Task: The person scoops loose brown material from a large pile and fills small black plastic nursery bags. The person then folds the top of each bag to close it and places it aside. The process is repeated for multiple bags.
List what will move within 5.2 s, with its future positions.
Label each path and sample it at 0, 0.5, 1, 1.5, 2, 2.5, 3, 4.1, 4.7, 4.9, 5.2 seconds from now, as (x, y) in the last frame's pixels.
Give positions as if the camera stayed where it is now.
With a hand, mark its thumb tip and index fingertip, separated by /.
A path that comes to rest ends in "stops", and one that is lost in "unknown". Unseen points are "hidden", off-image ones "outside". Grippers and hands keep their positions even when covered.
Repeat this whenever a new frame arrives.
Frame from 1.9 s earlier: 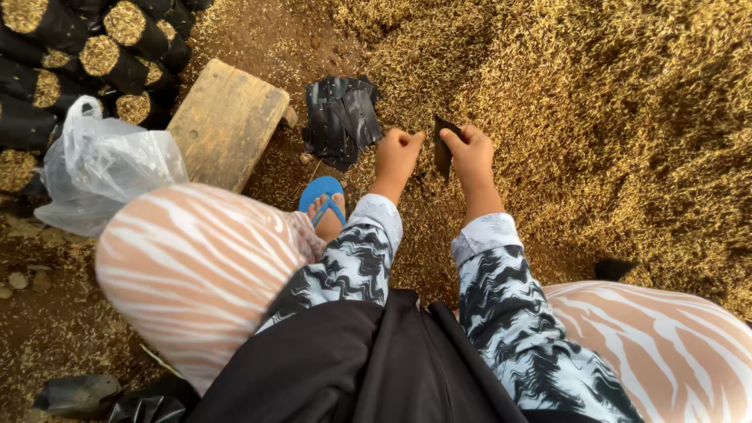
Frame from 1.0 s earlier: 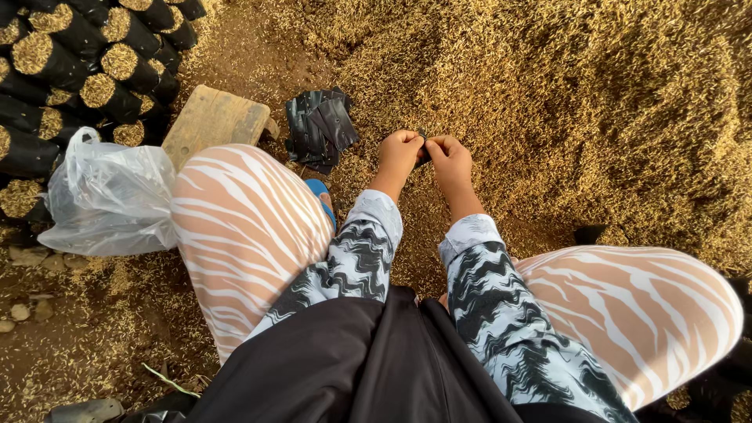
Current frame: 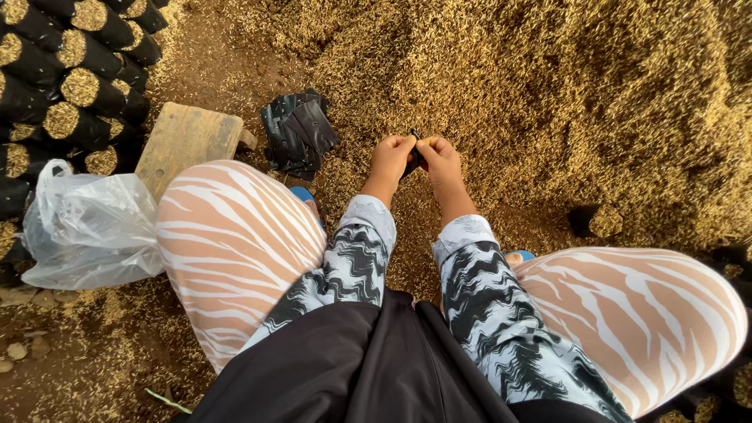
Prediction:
small black plastic nursery bag: (412, 155) (431, 150) (444, 147) (432, 160) (451, 154) (451, 152) (453, 144) (442, 161) (450, 161) stops
left hand: (413, 137)/(414, 142) (427, 138)/(423, 139) (422, 145)/(419, 149) (419, 146)/(417, 142) (448, 150)/(435, 149) (435, 137)/(430, 142) (447, 143)/(431, 141) (426, 154)/(419, 152) (432, 146)/(432, 149) (437, 150)/(438, 140) (432, 157)/(437, 151)
right hand: (420, 143)/(420, 146) (436, 140)/(440, 142) (467, 149)/(468, 144) (449, 163)/(456, 150) (466, 162)/(464, 154) (468, 157)/(461, 148) (463, 149)/(467, 150) (461, 166)/(461, 158) (457, 156)/(450, 157) stops

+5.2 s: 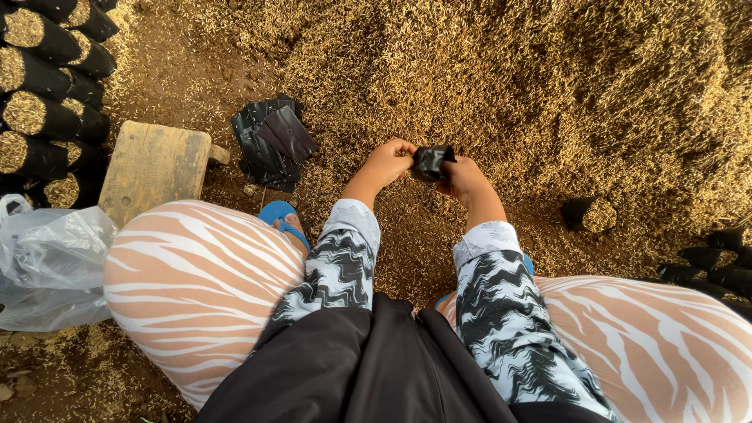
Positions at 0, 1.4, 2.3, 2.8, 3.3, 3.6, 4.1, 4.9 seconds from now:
small black plastic nursery bag: (431, 163) (425, 154) (429, 160) (415, 152) (423, 169) (433, 165) (420, 164) (406, 152)
left hand: (413, 164)/(418, 156) (403, 139)/(401, 141) (419, 128)/(403, 144) (391, 138)/(390, 141) (408, 150)/(404, 149) (433, 180)/(422, 155) (404, 150)/(402, 148) (399, 134)/(394, 136)
right hand: (438, 163)/(433, 165) (450, 124)/(442, 141) (406, 180)/(406, 167) (402, 167)/(405, 170) (453, 146)/(431, 151) (466, 139)/(421, 154) (447, 148)/(446, 154) (417, 144)/(451, 119)

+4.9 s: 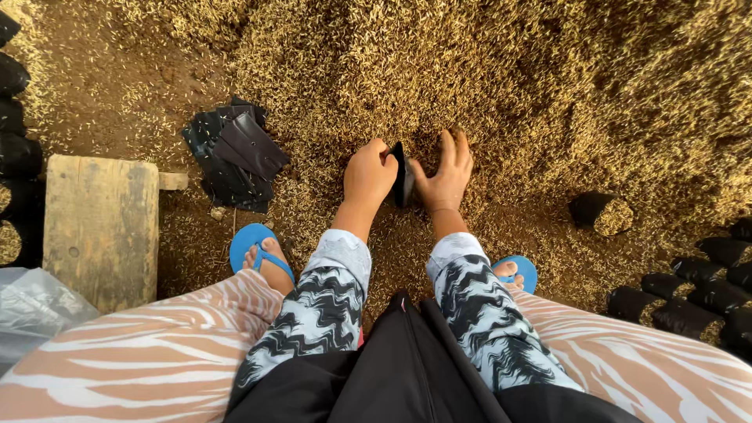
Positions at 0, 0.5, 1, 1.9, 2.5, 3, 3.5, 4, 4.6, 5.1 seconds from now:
small black plastic nursery bag: (401, 175) (409, 179) (410, 180) (413, 175) (416, 172) (418, 174) (420, 177) (422, 175) stops
left hand: (392, 156)/(385, 158) (398, 164)/(392, 162) (396, 164)/(393, 159) (400, 175)/(392, 163) (405, 178)/(394, 166) (410, 155)/(404, 152) (410, 156)/(393, 159) (409, 160)/(390, 167) (413, 168)/(392, 168) (404, 188)/(397, 194)
right hand: (411, 160)/(447, 130) (439, 165)/(443, 155) (412, 156)/(411, 149) (431, 173)/(433, 169) (450, 107)/(467, 86) (437, 130)/(444, 104) (424, 160)/(419, 148) (425, 163)/(426, 142) (514, 84)/(538, 59) (477, 132)/(486, 102)

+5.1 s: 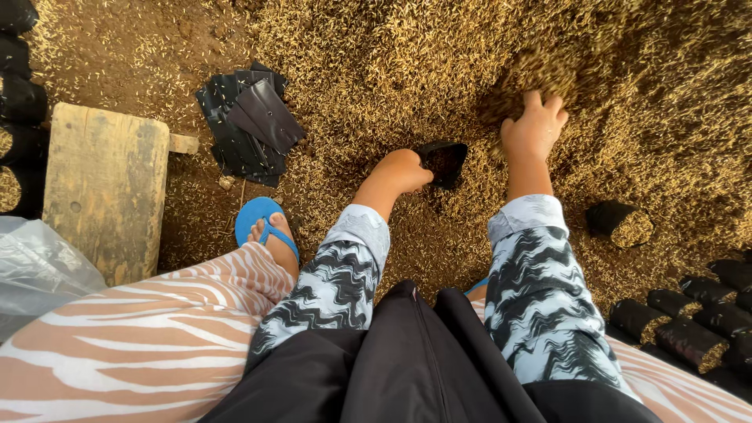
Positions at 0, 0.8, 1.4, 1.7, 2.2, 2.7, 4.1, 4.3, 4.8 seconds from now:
left hand: (427, 178)/(418, 182) (426, 179)/(420, 183) (425, 178)/(419, 184) (428, 177)/(420, 178) (425, 172)/(420, 177) (422, 177)/(420, 180) (429, 151)/(426, 152) (427, 151)/(422, 154) (421, 175)/(412, 176)
right hand: (510, 128)/(525, 97) (499, 120)/(512, 105) (471, 154)/(491, 130) (473, 154)/(472, 139) (459, 185)/(441, 163) (437, 190)/(431, 167) (437, 190)/(437, 164) (444, 176)/(437, 165) (456, 165)/(466, 172)

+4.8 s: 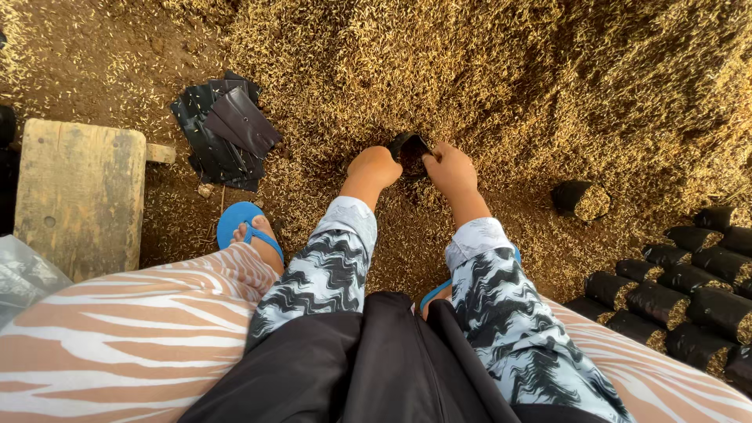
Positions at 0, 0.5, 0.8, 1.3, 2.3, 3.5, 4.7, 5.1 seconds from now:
small black plastic nursery bag: (409, 156) (407, 162) (408, 163) (407, 159) (426, 116) (418, 164) (419, 166) (411, 160)
left hand: (392, 170)/(384, 172) (395, 173)/(388, 181) (396, 172)/(391, 179) (393, 166)/(392, 180) (402, 121)/(401, 131) (400, 168)/(401, 177) (408, 177)/(397, 178) (407, 173)/(400, 175)
right hand: (426, 158)/(436, 163) (434, 155)/(447, 126) (430, 172)/(434, 151) (431, 138)/(429, 135) (439, 152)/(432, 152) (430, 157)/(432, 150) (432, 156)/(428, 143) (429, 192)/(420, 158)

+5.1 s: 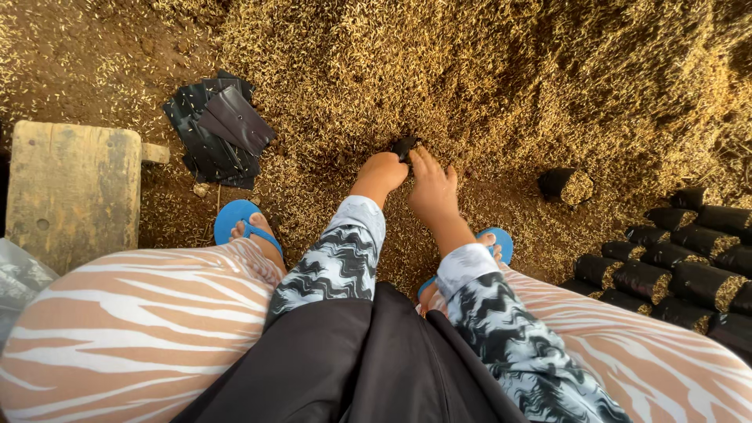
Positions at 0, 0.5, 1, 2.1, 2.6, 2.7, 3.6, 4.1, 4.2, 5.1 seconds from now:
left hand: (402, 166)/(395, 169) (396, 175)/(392, 176) (406, 171)/(391, 174) (405, 178)/(395, 176) (402, 163)/(389, 154) (405, 161)/(391, 152) (403, 167)/(387, 166) (395, 175)/(388, 175) (393, 171)/(388, 175) (394, 154)/(387, 149)
right hand: (424, 184)/(415, 151) (410, 194)/(408, 159) (415, 170)/(439, 168) (452, 150)/(454, 155) (463, 149)/(488, 146) (456, 140)/(477, 139) (431, 124)/(436, 115) (425, 162)/(424, 150) (429, 175)/(424, 163) (425, 159)/(430, 143)

